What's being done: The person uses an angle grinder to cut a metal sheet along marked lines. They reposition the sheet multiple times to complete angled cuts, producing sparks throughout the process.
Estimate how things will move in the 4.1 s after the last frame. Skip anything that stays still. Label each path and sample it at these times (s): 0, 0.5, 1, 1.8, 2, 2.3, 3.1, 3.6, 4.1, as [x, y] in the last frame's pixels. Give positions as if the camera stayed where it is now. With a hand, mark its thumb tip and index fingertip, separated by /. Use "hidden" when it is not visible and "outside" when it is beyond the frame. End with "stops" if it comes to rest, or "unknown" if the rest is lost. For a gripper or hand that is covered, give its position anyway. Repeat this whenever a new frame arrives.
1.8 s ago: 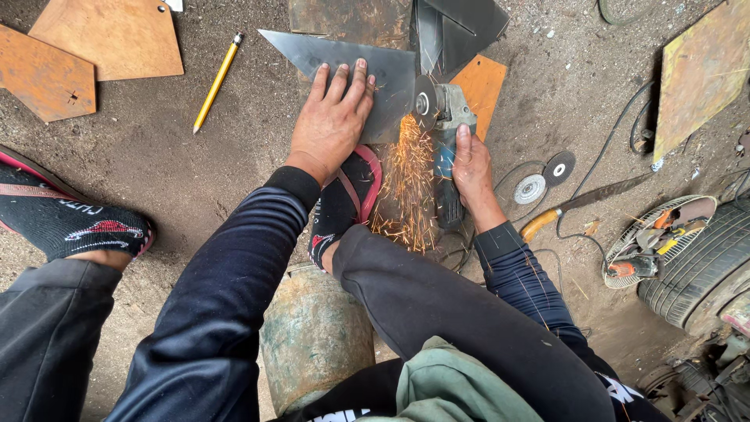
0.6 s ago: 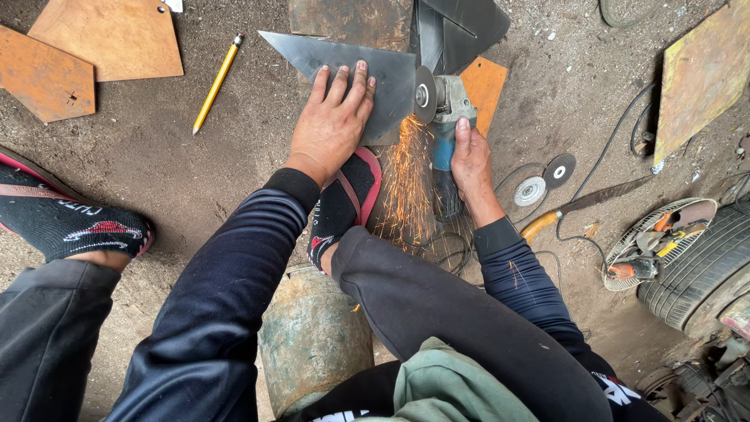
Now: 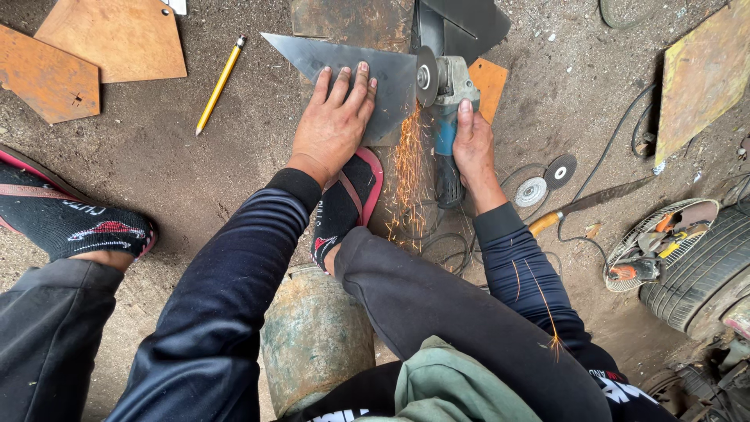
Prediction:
blue and grey angle grinder: [449, 117] [449, 121] [443, 119] [463, 126] [461, 132] [464, 133] [473, 141] [466, 140] [442, 134]
small pointed grey metal sheet: [360, 82] [359, 80] [360, 80] [359, 77] [359, 80] [356, 80] [321, 48] [330, 44] [333, 59]
left hand: [360, 116]/[372, 77] [361, 114]/[372, 77] [358, 114]/[370, 76] [303, 45]/[269, 39] [298, 33]/[280, 25] [285, 17]/[273, 11] [407, 67]/[414, 52] [351, 58]/[363, 12] [362, 60]/[358, 30]
right hand: [466, 104]/[455, 125] [467, 108]/[458, 129] [463, 108]/[449, 123] [494, 119]/[458, 124] [491, 125]/[457, 132] [494, 126]/[459, 132] [505, 137]/[469, 141] [494, 134]/[461, 138] [462, 125]/[450, 133]

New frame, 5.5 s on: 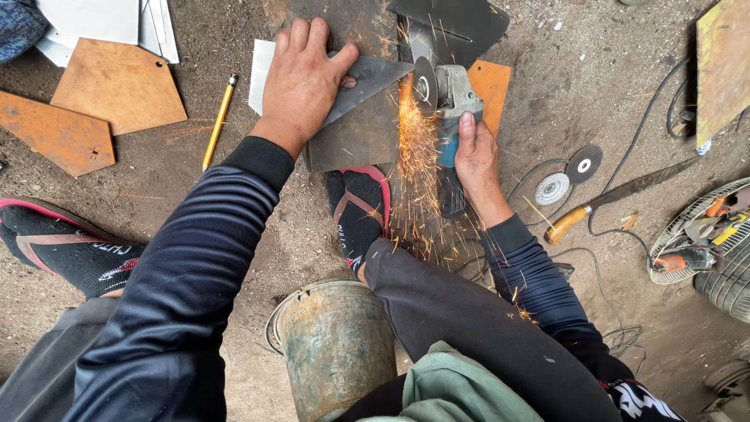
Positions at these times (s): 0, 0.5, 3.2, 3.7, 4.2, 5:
blue and grey angle grinder: [450, 129] [448, 124] [501, 159] [499, 150] [497, 154] [485, 161]
small pointed grey metal sheet: [322, 82] [321, 82] outside [490, 30] stops
large angular metal sheet with marked lines: [459, 21] [459, 21] [459, 21] [334, 11] [341, 74] [366, 81]
left hand: [353, 80]/[349, 51] [356, 79]/[351, 48] outside [309, 57]/[303, 40] [390, 114]/[410, 114] [321, 122]/[304, 112]
right hand: [466, 114]/[461, 135] [464, 111]/[459, 129] [536, 154]/[496, 154] [535, 148]/[496, 142] [533, 153]/[497, 145] [516, 153]/[487, 146]

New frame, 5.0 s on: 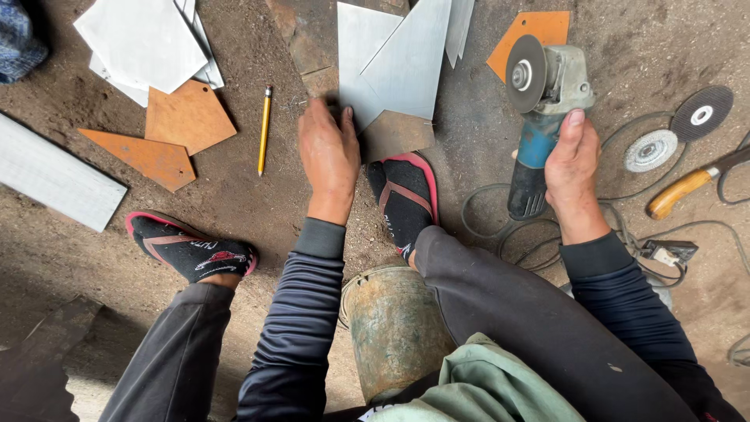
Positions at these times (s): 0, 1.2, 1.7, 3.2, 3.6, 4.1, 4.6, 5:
blue and grey angle grinder: [543, 127] [506, 134] [511, 132] [518, 120] [519, 113] [518, 109] stops
large angular metal sheet with marked lines: [393, 61] [447, 30] [450, 33] [457, 29] [457, 25] stops
left hand: [350, 113]/[333, 106] [399, 95]/[392, 55] [398, 98]/[390, 50] [401, 92]/[397, 45] stops
right hand: [580, 112]/[547, 107] [515, 123]/[518, 109] [520, 121]/[527, 112] [528, 106]/[538, 112] [531, 95]/[545, 115] [529, 92]/[543, 113] [527, 92]/[533, 109] [528, 89]/[540, 110]

